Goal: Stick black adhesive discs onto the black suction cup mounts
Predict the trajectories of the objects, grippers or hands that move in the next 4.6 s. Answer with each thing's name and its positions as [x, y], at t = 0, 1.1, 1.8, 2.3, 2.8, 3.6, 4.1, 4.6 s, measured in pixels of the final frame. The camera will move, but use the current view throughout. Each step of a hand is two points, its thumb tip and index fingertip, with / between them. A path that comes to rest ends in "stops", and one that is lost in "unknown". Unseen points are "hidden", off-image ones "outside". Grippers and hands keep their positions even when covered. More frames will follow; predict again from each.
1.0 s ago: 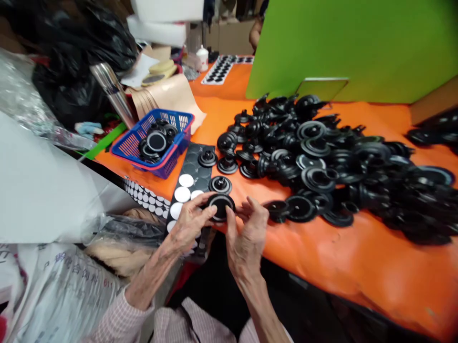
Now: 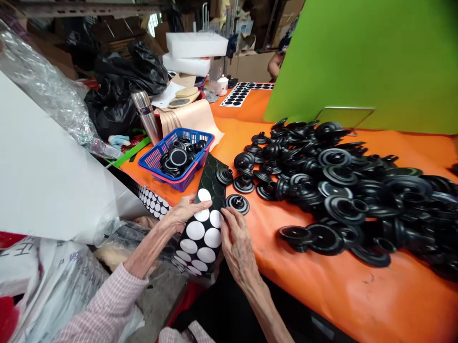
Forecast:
black suction cup mount: [295, 236] [295, 236] [295, 236] [293, 244] [288, 253] [281, 251] [262, 243] hidden
black adhesive disc: hidden [251, 216] [341, 272] [332, 284] [294, 257] [281, 251] [262, 243] hidden
left hand: [214, 203]/[208, 202] [211, 204]/[200, 195] [302, 231]/[290, 225] [306, 245]/[283, 229] [291, 263]/[290, 235] [286, 254]/[285, 237] [269, 245]/[264, 231] [183, 149]/[183, 151]
right hand: [224, 221]/[220, 210] [263, 221]/[251, 226] [357, 285]/[344, 287] [351, 295]/[363, 275] [317, 263]/[308, 270] [299, 256]/[295, 265] [280, 248]/[288, 248] [215, 150]/[213, 153]

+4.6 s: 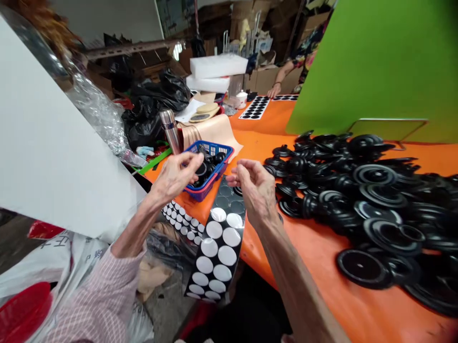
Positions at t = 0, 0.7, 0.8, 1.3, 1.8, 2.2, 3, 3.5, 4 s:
black suction cup mount: [363, 268] [363, 268] [363, 268] [363, 268] [363, 268] [347, 255] [331, 283] [342, 305] [336, 303]
black adhesive disc: hidden hidden hidden hidden [333, 278] outside outside [355, 316] [345, 309]
strip of adhesive discs with large black and white circles: [220, 240] [226, 239] [223, 238] [223, 240] [234, 241] stops
left hand: [206, 164]/[205, 166] [230, 212]/[227, 212] [229, 210]/[227, 210] [230, 209]/[222, 205] [322, 258]/[315, 251] [355, 260]/[362, 253] [356, 295]/[327, 261] [366, 339]/[355, 293] [356, 331]/[352, 292]
right hand: [237, 167]/[234, 168] [231, 210]/[225, 203] [227, 208]/[225, 203] [257, 210]/[247, 213] [362, 290]/[346, 292] outside outside [400, 337]/[369, 332] [378, 323]/[357, 324]

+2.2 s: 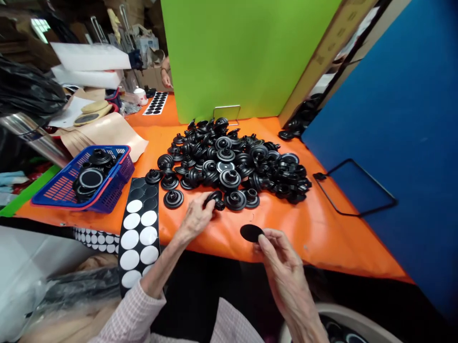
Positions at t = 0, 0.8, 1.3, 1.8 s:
black suction cup mount: [215, 200] [202, 224] [205, 235] [204, 235]
black adhesive disc: [251, 232] [229, 242] [206, 237] [204, 236]
left hand: [215, 201]/[220, 195] [204, 224]/[198, 211] [206, 247]/[209, 223] [204, 245]/[208, 223]
right hand: [259, 237]/[258, 236] [238, 238]/[238, 245] [218, 234]/[215, 241] [215, 233]/[213, 240]

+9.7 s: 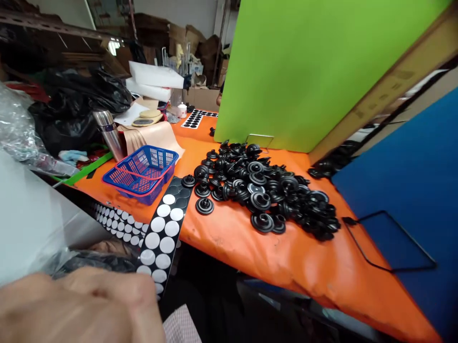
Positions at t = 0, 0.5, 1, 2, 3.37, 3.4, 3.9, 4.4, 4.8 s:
black suction cup mount: [262, 222] [262, 222] [262, 222] [249, 215] [244, 231] stops
black suction cup mount: [205, 205] [205, 205] [212, 210] [222, 215] stops
black suction cup mount: [189, 181] [189, 181] [189, 181] [189, 181] [187, 195] [190, 198] [206, 204] stops
black adhesive disc: hidden hidden hidden hidden hidden hidden [179, 222] [196, 224] [199, 236]
strip of adhesive discs with large black and white circles: [165, 229] [165, 229] [165, 229] [165, 229] [162, 247] [161, 247] [164, 242] [165, 235] [169, 230]

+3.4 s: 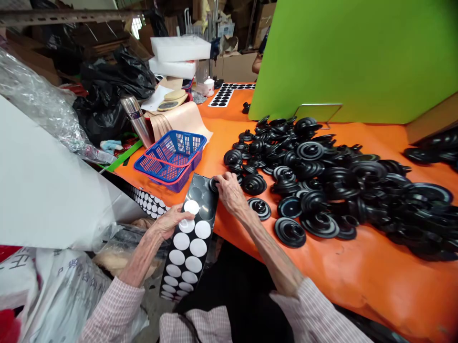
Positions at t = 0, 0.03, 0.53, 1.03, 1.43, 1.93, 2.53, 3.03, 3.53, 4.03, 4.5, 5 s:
black suction cup mount: [290, 232] [290, 232] [290, 232] [290, 232] [290, 232] [298, 232] [268, 228] [265, 238] [264, 238] [259, 237] [244, 232] [170, 149]
black suction cup mount: [215, 184] [219, 187] [240, 195] stops
black adhesive disc: hidden hidden [208, 213] [227, 217] [231, 232] [357, 277] [295, 258] [269, 241] [267, 239] [261, 237] [246, 232] [172, 148]
strip of adhesive discs with large black and white circles: [190, 236] [190, 236] [193, 232] [193, 225] [198, 222] stops
left hand: [198, 214]/[197, 210] [198, 214]/[197, 210] [203, 215]/[200, 210] [200, 204]/[192, 192] [234, 229]/[225, 226] [305, 238]/[303, 224] [272, 230]/[274, 226] [267, 247]/[268, 224] [270, 250]/[272, 228] [262, 238]/[264, 228] [247, 233]/[248, 222] [180, 169]/[175, 161]
right hand: [223, 185]/[214, 181] [226, 186]/[216, 183] [206, 218]/[207, 208] [236, 221]/[227, 223] [235, 245]/[236, 228] [378, 295]/[365, 292] [309, 263]/[309, 263] [285, 243]/[279, 249] [282, 242]/[276, 246] [275, 241]/[273, 247] [256, 232]/[260, 235] [212, 203]/[208, 200]

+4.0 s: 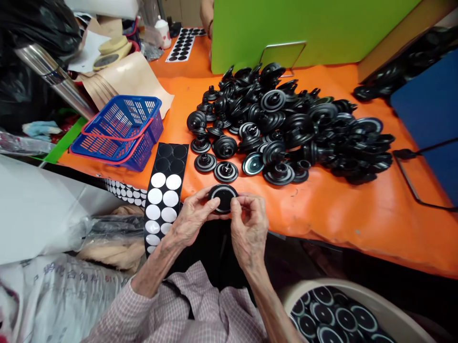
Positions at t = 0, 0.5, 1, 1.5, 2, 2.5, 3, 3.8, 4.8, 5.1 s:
black suction cup mount: [223, 198] [210, 198] [113, 123] [121, 142] stops
black suction cup mount: [225, 147] [225, 147] [225, 147] [225, 147] [225, 147] [225, 147] [228, 147] [206, 180] [216, 188] [215, 188]
black adhesive disc: [223, 198] [209, 197] [99, 117] hidden hidden hidden hidden hidden hidden hidden
black adhesive disc: hidden hidden hidden hidden [173, 163] [186, 179] [248, 187] [225, 193] [216, 189] [214, 188]
strip of adhesive discs with large black and white circles: [162, 197] [162, 197] [162, 197] [163, 203] [170, 209] [167, 185] stops
left hand: [223, 199]/[226, 189] [208, 198]/[211, 187] [116, 143]/[113, 135] [166, 172]/[170, 172] [169, 175]/[171, 177] [191, 181]/[188, 184] [234, 153]/[229, 140] [208, 179]/[209, 170] [216, 195]/[220, 174] [214, 190]/[219, 174]
right hand: [236, 199]/[235, 204] [218, 194]/[224, 196] [174, 176]/[170, 174] [175, 178]/[170, 167] [175, 169]/[171, 167] [198, 191]/[189, 183] [259, 185]/[255, 191] [236, 191]/[240, 178] [227, 185]/[224, 193] [226, 185]/[224, 193]

